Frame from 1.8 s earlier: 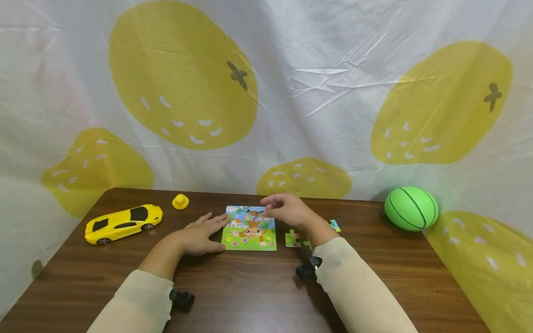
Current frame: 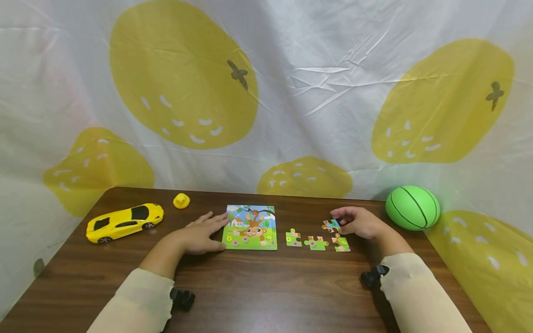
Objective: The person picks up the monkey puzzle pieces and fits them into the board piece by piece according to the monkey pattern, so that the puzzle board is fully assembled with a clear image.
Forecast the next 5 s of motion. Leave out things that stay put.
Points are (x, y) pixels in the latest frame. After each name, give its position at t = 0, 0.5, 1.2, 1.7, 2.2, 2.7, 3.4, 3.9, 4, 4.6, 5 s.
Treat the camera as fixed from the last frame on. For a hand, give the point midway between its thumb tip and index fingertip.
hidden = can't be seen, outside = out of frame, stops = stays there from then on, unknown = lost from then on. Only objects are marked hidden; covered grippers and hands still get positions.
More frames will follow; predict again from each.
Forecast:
blue and orange puzzle piece: (331, 225) (332, 223) (327, 218) (301, 217) (279, 223) (267, 222) stops
right hand: (334, 220) (334, 222) (327, 213) (303, 211) (283, 216) (270, 217) (266, 221) (266, 222) (267, 223) (267, 222) (282, 219)

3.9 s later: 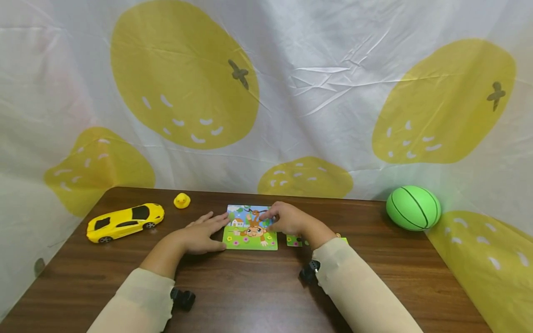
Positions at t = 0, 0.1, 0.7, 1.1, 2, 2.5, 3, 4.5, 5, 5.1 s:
green corner puzzle piece with yellow and pink flowers: (294, 241) (294, 241) (294, 241) (294, 241) (293, 239) (293, 240) (270, 236) (233, 238) stops
right hand: (267, 222) (267, 223) (267, 222) (282, 219) (296, 234) (296, 235) (275, 228) (240, 234) stops

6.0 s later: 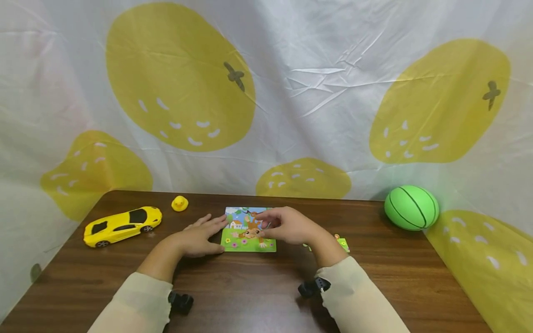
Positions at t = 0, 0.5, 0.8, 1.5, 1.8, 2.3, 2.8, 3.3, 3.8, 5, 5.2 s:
green edge puzzle piece with pink flower: (308, 246) (308, 246) (308, 246) (314, 244) (314, 244) (310, 236) (283, 233) (254, 237) (248, 240) stops
right hand: (262, 224) (300, 224) (312, 228) (314, 239) (315, 241) (311, 234) (285, 230) (258, 234) (252, 236) stops

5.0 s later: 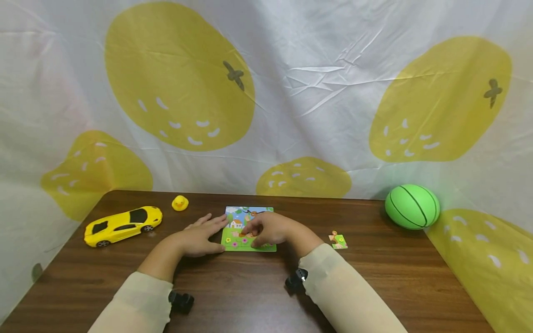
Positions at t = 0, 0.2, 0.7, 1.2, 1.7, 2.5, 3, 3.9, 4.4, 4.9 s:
green corner puzzle piece with monkey paw: (338, 240) (338, 240) (338, 240) (338, 240) (338, 240) (337, 240) (338, 240) (300, 232) (276, 232) (267, 236)
right hand: (252, 236) (252, 236) (266, 225) (304, 226) (331, 229) (337, 236) (338, 238) (302, 229) (280, 228) (271, 231)

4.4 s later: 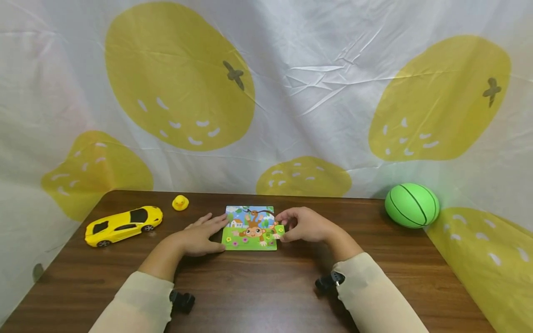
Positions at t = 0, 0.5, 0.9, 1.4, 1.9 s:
green corner puzzle piece with monkey paw: (277, 231) (267, 235) (267, 237) stops
right hand: (280, 227) (271, 231) stops

